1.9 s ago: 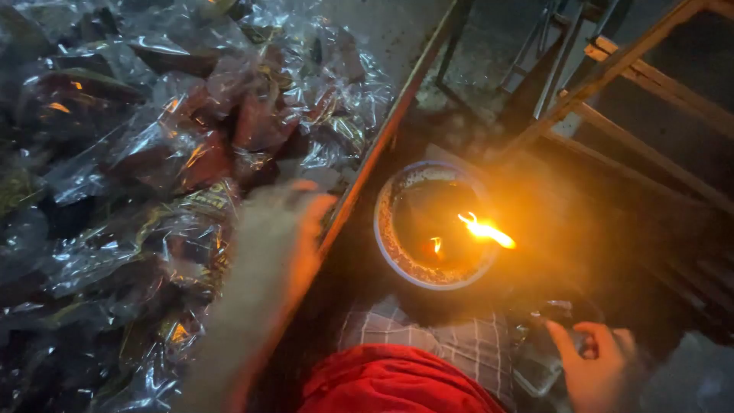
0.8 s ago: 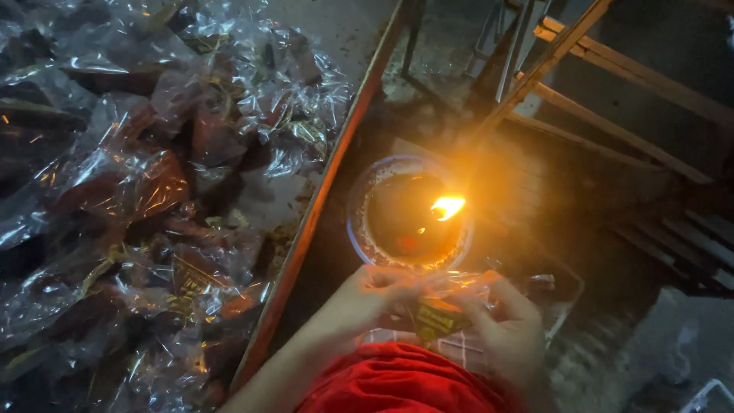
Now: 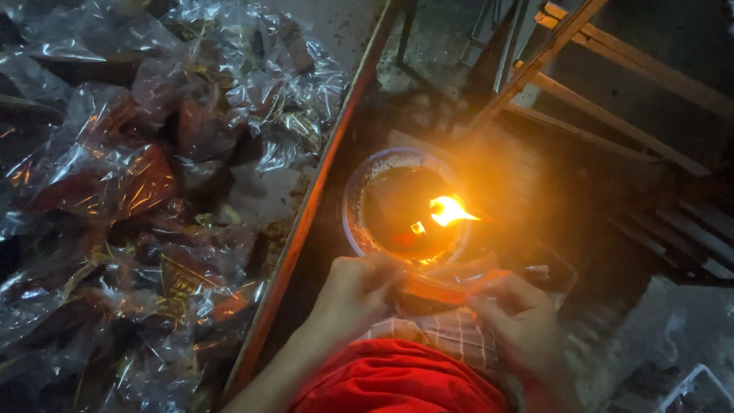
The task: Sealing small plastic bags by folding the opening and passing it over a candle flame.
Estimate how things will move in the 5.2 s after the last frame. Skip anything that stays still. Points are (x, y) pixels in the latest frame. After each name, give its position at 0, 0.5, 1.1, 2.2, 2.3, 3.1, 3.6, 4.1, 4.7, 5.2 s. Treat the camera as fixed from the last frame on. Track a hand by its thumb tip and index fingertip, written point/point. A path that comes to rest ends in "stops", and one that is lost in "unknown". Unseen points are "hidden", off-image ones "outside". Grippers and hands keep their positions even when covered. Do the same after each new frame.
clear bag with brown triangular contents: (434, 293) (427, 290) (438, 294) (413, 310) (414, 310) (422, 303) (456, 303) (434, 247) (447, 289) (451, 312)
left hand: (409, 287)/(409, 281) (415, 279)/(412, 253) (440, 309)/(426, 286) (386, 290)/(404, 281) (392, 283)/(402, 272) (391, 307)/(407, 275) (455, 318)/(451, 299) (447, 243)/(454, 254) (465, 284)/(461, 299) (465, 336)/(456, 291)
right hand: (469, 297)/(473, 297) (452, 288)/(456, 280) (458, 298)/(448, 298) (450, 310)/(438, 309) (448, 312)/(442, 313) (461, 304)/(454, 296) (496, 301)/(496, 303) (550, 303)/(553, 309) (481, 296)/(476, 280) (477, 311)/(478, 327)

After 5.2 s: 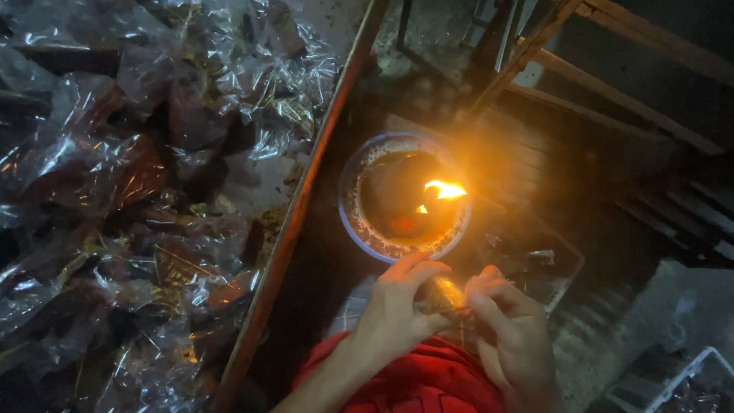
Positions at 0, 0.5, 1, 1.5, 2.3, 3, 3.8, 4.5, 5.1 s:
clear bag with brown triangular contents: (443, 296) (439, 295) (475, 333) hidden hidden hidden hidden hidden hidden
clear bag with brown triangular contents: hidden hidden hidden (160, 129) (412, 278) (414, 291) (419, 289) (413, 294) (432, 290)
left hand: (457, 319)/(449, 275) (437, 298)/(450, 258) (460, 330)/(499, 299) (191, 128)/(177, 129) (428, 261)/(422, 241) (396, 269)/(400, 278) (402, 275)/(390, 290) (380, 282)/(388, 279) (418, 300)/(423, 287)
right hand: (469, 295)/(470, 310) (446, 293)/(456, 287) (473, 321)/(471, 305) (501, 282)/(512, 286) (437, 291)/(430, 284) (442, 283)/(441, 285) (460, 290)/(447, 280) (439, 291)/(440, 292) (459, 283)/(454, 281)

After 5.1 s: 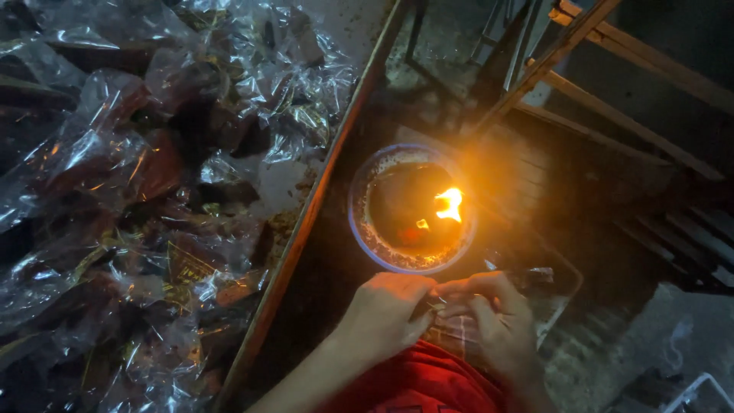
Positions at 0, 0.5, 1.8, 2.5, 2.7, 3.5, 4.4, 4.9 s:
clear bag with brown triangular contents: (439, 302) (430, 249) (437, 308) (454, 323) (486, 328) hidden hidden hidden
clear bag with brown triangular contents: (189, 265) (189, 265) (189, 265) (189, 265) (189, 265) (194, 263) (428, 302) (431, 313)
left hand: (426, 311)/(431, 298) (436, 250)/(446, 264) (466, 335)/(447, 292) (445, 318)/(470, 293) (467, 381)/(497, 321) (225, 268)/(214, 231) (404, 309)/(414, 279) (413, 307)/(408, 262)
right hand: (466, 296)/(461, 294) (512, 281)/(505, 278) (459, 308)/(457, 327) (444, 320)/(445, 304) (495, 318)/(483, 311) (501, 301)/(509, 293) (418, 306)/(398, 317) (464, 297)/(455, 307)

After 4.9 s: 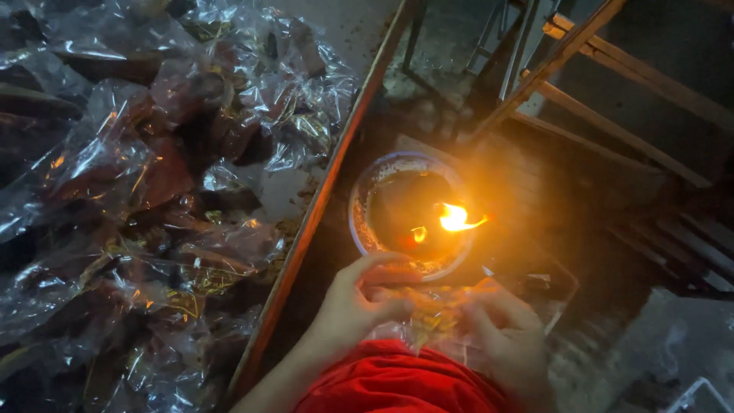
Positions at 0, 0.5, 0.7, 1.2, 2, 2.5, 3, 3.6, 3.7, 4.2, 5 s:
clear bag with brown triangular contents: (434, 315) (436, 319) (434, 316) (435, 307) (430, 296) (427, 299) (422, 299) (415, 297) (417, 299) (408, 291) (438, 242)
left hand: (416, 310)/(410, 265) (417, 324)/(417, 276) (418, 299)/(418, 294) (410, 288)/(409, 274) (397, 289)/(405, 282) (410, 299)/(408, 286) (391, 279)/(422, 276) (392, 270)/(378, 276) (374, 277)/(388, 262) (431, 286)/(424, 276) (461, 249)/(463, 257)
right hand: (465, 299)/(456, 310) (545, 293)/(509, 267) (454, 334)/(460, 288) (511, 285)/(506, 294) (447, 322)/(485, 248) (463, 287)/(483, 278) (423, 302)/(439, 271) (452, 295)/(459, 303) (450, 295)/(462, 296) (525, 305)/(531, 308) (508, 298)/(513, 302)

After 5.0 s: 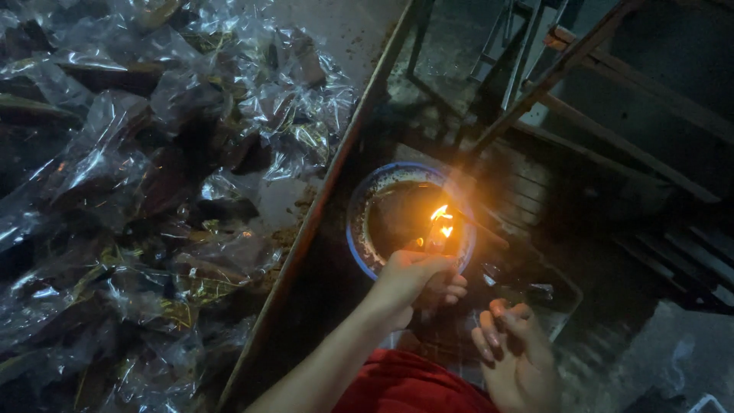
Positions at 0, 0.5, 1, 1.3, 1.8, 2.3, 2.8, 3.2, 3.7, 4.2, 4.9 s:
clear bag with brown triangular contents: (435, 255) (438, 307) (434, 316) (448, 336) hidden hidden hidden hidden hidden hidden hidden
clear bag with brown triangular contents: (229, 262) (229, 262) (229, 262) (229, 262) (308, 290) (385, 318) (430, 336) (418, 342) (415, 316) (442, 314) (437, 254)
left hand: (457, 263)/(459, 271) (460, 312)/(447, 330) (450, 329)/(442, 290) (447, 336)/(480, 310) (303, 273)/(279, 202) (396, 339)/(392, 296) (415, 324)/(415, 341) (409, 326)/(409, 326) (388, 306)/(393, 305) (431, 319)/(431, 307) (444, 268)/(452, 278)
right hand: (505, 314)/(509, 318) (460, 304)/(458, 299) (456, 329)/(457, 348) (456, 324)/(454, 304) (521, 325)/(539, 325) (415, 383)/(442, 290) (477, 307)/(480, 309) (447, 337)/(426, 332) (448, 319)/(455, 308) (470, 313)/(466, 304) (520, 315)/(514, 310)

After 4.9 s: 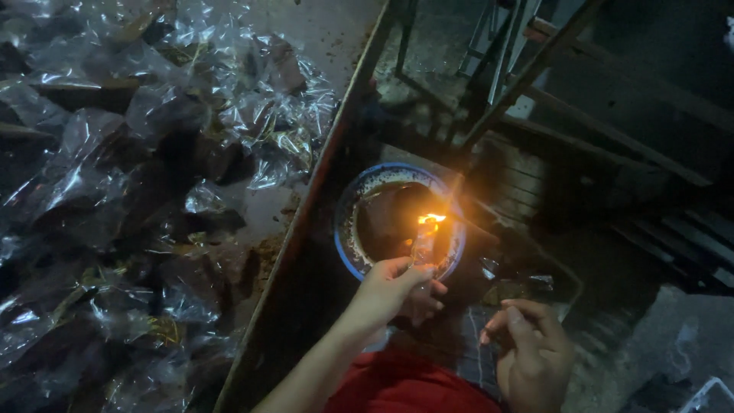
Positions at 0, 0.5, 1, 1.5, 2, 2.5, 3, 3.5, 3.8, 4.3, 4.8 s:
clear bag with brown triangular contents: (423, 255) (428, 296) (425, 322) (432, 331) hidden hidden hidden hidden hidden hidden hidden
clear bag with brown triangular contents: (143, 193) (143, 193) (143, 193) (143, 193) (143, 193) (211, 177) (396, 301) (396, 317) (416, 344) (413, 343) (402, 350)
left hand: (432, 268)/(440, 278) (441, 302)/(447, 283) (445, 345)/(436, 306) (432, 336)/(450, 308) (299, 222)/(293, 199) (241, 184)/(220, 177) (371, 271)/(393, 254) (401, 315)/(394, 300) (406, 339)/(418, 352) (397, 333)/(401, 329) (379, 334)/(385, 331)
right hand: (510, 312)/(504, 307) (468, 305)/(464, 297) (452, 322)/(450, 339) (435, 325)/(439, 308) (508, 326)/(533, 308) (471, 319)/(478, 299) (395, 334)/(418, 282) (446, 320)/(454, 280) (442, 315)/(430, 324) (460, 322)/(470, 330) (451, 339)/(437, 348)

